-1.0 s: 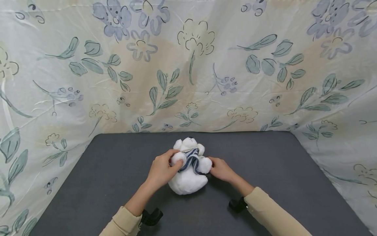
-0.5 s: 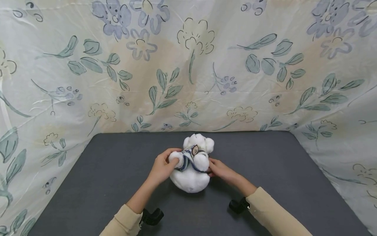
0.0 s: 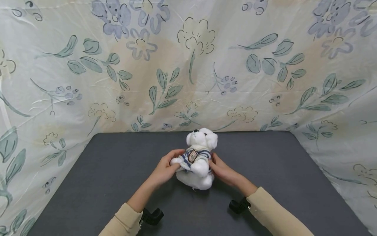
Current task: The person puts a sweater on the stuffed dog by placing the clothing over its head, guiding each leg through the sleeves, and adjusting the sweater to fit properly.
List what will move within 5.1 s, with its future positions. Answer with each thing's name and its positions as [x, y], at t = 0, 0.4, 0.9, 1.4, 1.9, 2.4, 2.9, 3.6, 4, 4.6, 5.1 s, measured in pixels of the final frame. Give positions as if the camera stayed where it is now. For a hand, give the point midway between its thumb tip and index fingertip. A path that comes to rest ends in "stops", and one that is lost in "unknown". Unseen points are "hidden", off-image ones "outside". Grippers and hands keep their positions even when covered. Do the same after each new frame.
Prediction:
left hand: [183, 158] [184, 146] [186, 141] [189, 144] [182, 148] [180, 149] stops
right hand: [206, 156] [202, 155] [200, 158] [206, 155] [204, 159] [202, 158] [209, 151] [211, 157] [217, 159] [213, 155] [212, 153]

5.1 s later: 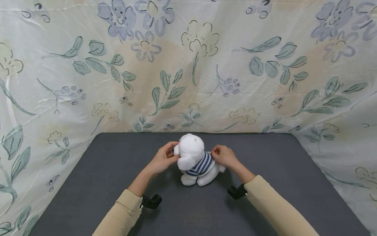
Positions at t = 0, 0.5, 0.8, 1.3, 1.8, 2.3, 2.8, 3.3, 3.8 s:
left hand: [181, 150] [181, 151] [182, 150] [179, 145] [180, 141] [182, 144] [182, 148] [188, 148] [190, 152]
right hand: [214, 154] [216, 155] [216, 154] [213, 157] [202, 163] [198, 164] [200, 157] [207, 149] [207, 149]

